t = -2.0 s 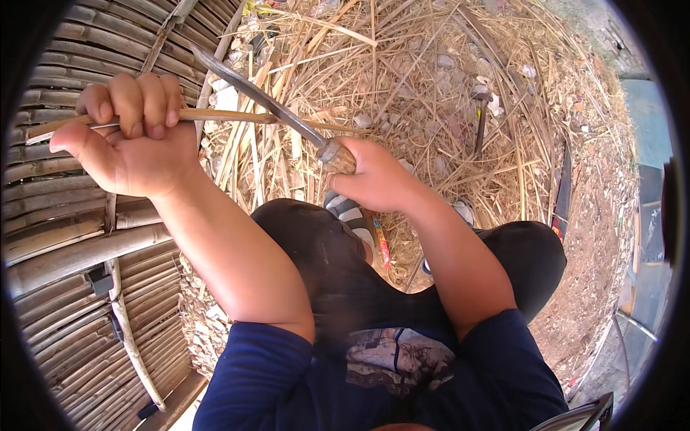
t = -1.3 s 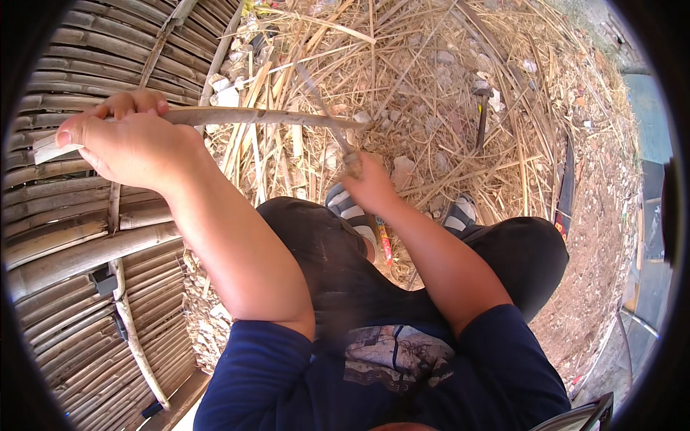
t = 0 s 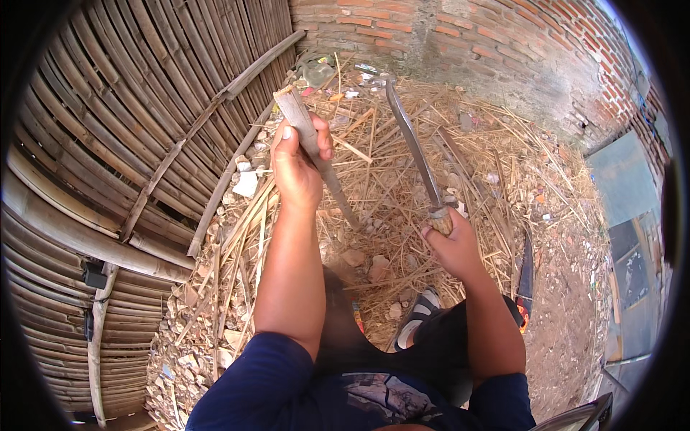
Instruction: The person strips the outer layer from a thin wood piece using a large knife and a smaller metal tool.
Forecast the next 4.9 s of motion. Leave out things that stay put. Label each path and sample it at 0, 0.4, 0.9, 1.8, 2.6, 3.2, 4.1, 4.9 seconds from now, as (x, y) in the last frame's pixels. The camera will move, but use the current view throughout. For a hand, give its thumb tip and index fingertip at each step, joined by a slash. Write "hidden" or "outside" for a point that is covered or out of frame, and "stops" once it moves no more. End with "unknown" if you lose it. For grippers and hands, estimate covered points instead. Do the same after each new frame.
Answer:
large knife with wooden handle: (418, 159) (442, 169) (442, 129) (422, 131) (419, 132) (382, 129) (285, 150) (297, 151)
bamboo strip: (321, 162) (342, 159) (371, 158) (369, 163) (368, 164) (363, 164) (329, 159) (342, 146)
left hand: (281, 128)/(315, 124) (309, 115)/(341, 116) (362, 123)/(375, 118) (359, 124)/(376, 119) (357, 124)/(375, 118) (392, 210)/(395, 214) (261, 225)/(296, 218) (249, 222)/(291, 224)
right hand: (426, 231)/(430, 218) (442, 237)/(447, 224) (450, 216)/(444, 214) (432, 225)/(432, 224) (428, 225)/(426, 219) (382, 242)/(447, 165) (325, 162)/(340, 124) (347, 165)/(360, 149)

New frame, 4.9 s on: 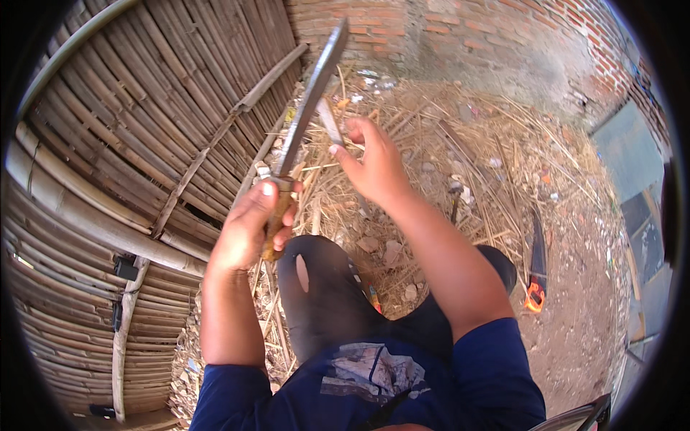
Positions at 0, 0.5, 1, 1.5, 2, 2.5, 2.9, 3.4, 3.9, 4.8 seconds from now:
large knife with wooden handle: (298, 131) (263, 128) (248, 110) (232, 120) (288, 132) (323, 145) (326, 149) (324, 152) (321, 156) (314, 158)
hammer: (455, 205) (455, 205) (455, 205) (458, 205) (503, 175) (525, 138) (472, 46) (455, 21) (433, 50) (393, 109)
bamboo strip: (334, 131) (349, 157) (343, 161) (334, 159) (348, 152) (354, 182) (348, 190) (340, 193) (337, 195) (329, 188)
left hand: (267, 177)/(298, 188) (237, 181)/(269, 181) (228, 178)/(253, 182) (217, 183)/(245, 189) (271, 179)/(292, 188) (302, 190)/(325, 201) (307, 196)/(329, 207) (309, 191)/(331, 201) (310, 189)/(332, 203) (304, 189)/(326, 202)
right hand: (339, 145)/(349, 133) (501, 256)/(501, 261) (453, 240)/(458, 241) (450, 226)/(452, 229) (495, 210)/(493, 212) (537, 191)/(529, 193) (544, 138)/(537, 125) (520, 126)/(508, 110) (489, 135)/(482, 132) (439, 161)/(451, 159)

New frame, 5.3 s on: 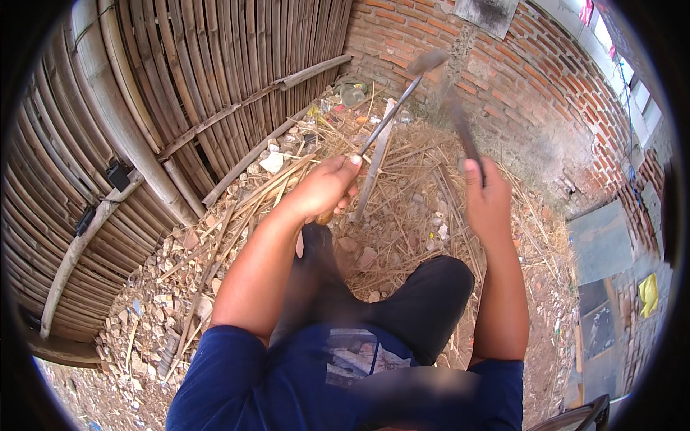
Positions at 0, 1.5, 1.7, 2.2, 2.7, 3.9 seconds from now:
hammer: (458, 116) (474, 119) (420, 178) (480, 131) (470, 121) (436, 150)
bamboo strip: (375, 162) (384, 154) (381, 152) (390, 156) stops
left hand: (359, 158)/(360, 178) (359, 163)/(335, 167) (353, 161)/(328, 168) (360, 170)/(337, 175) (361, 168)/(334, 176) (356, 174)/(338, 180)
right hand: (468, 161)/(467, 168) (478, 162)/(477, 166) (438, 195)/(446, 202) (487, 183)/(478, 194) (477, 167)/(474, 173) (446, 188)/(446, 196)

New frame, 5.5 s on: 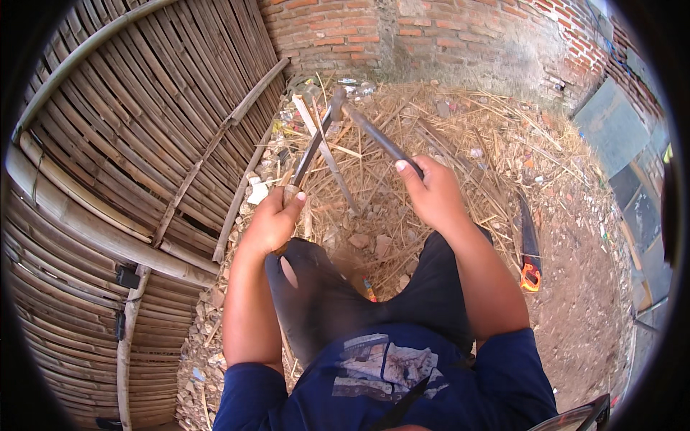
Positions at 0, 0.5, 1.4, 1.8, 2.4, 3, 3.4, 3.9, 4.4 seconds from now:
large knife with wooden handle: (308, 155) (306, 161) (317, 160) (318, 159) (325, 154) (333, 153) (336, 158) stops
hammer: (374, 133) (371, 183) (411, 128) (428, 168) (431, 168) (428, 137) (386, 150) (417, 117) (394, 129)
bamboo strip: (328, 156) (321, 156) (331, 158) (332, 156) (340, 155) stops
left hand: (301, 194)/(292, 209) (302, 197)/(293, 212) (311, 201)/(299, 216) (311, 201)/(299, 216) (319, 201)/(296, 203) (322, 202)/(300, 200) stops
right hand: (399, 165)/(407, 172) (388, 197)/(399, 203) (435, 174)/(422, 187) (441, 198)/(433, 211) (443, 200)/(434, 212) (440, 187)/(439, 189) (403, 183)/(413, 187) (427, 171)/(416, 176) (412, 174)/(414, 172)

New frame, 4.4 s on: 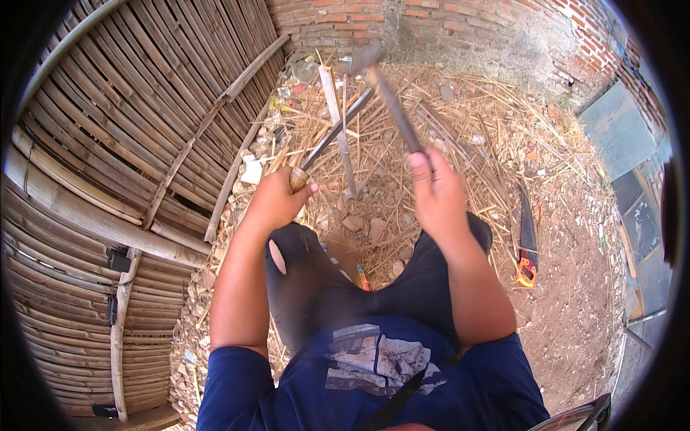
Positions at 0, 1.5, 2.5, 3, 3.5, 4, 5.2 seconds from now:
large knife with wooden handle: (328, 139) (324, 139) (332, 138) (344, 201) (337, 178) (341, 160) hidden
hammer: (395, 108) (376, 158) (377, 127) (390, 134) (419, 134) (433, 178) (416, 154)
bamboo strip: (341, 134) (327, 126) (337, 119) (261, 232) hidden hidden (256, 277)
left hand: (315, 188)/(292, 184) (317, 180)/(297, 181) (329, 172)/(314, 171) (336, 224)/(325, 218) (332, 203)/(314, 204) (344, 184)/(332, 197) (373, 193)/(364, 192)
right hand: (413, 158)/(415, 156) (392, 176)/(396, 190) (393, 153)/(400, 160) (403, 152)/(405, 165) (424, 148)/(416, 158) (428, 173)/(426, 175) (357, 125)/(304, 149)

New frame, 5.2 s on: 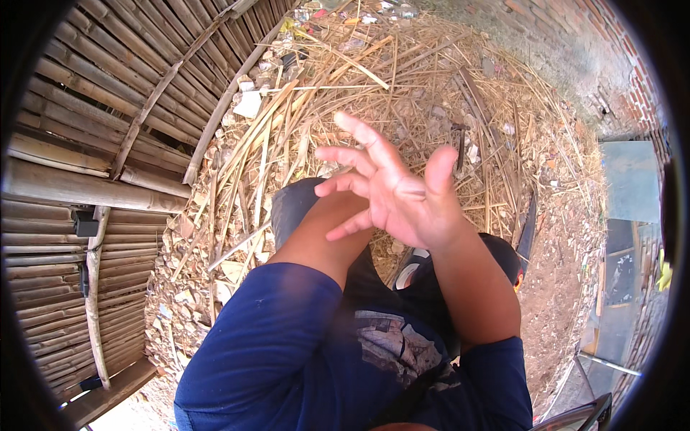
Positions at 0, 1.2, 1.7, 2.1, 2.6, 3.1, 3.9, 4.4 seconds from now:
large knife with wooden handle: hidden hidden hidden hidden (514, 144) (503, 121) (488, 108) (382, 144)
bamboo strip: (239, 247) (239, 247) (239, 247) (239, 247) (239, 247) (255, 236) (283, 173) (373, 99)
left hand: (391, 164)/(379, 158) (400, 157)/(386, 153) (410, 155)/(394, 153) (475, 132)/(471, 142) (396, 150)/(384, 137) (242, 259)/(234, 249) (204, 234)/(197, 238) (233, 235)/(232, 253)
right hand: (468, 139)/(344, 121) (442, 156)/(341, 131) (498, 192)/(365, 149) (504, 171)/(511, 155) (517, 172)/(506, 177) (511, 139)/(492, 139) (477, 138)/(469, 135) (438, 195)/(447, 174)

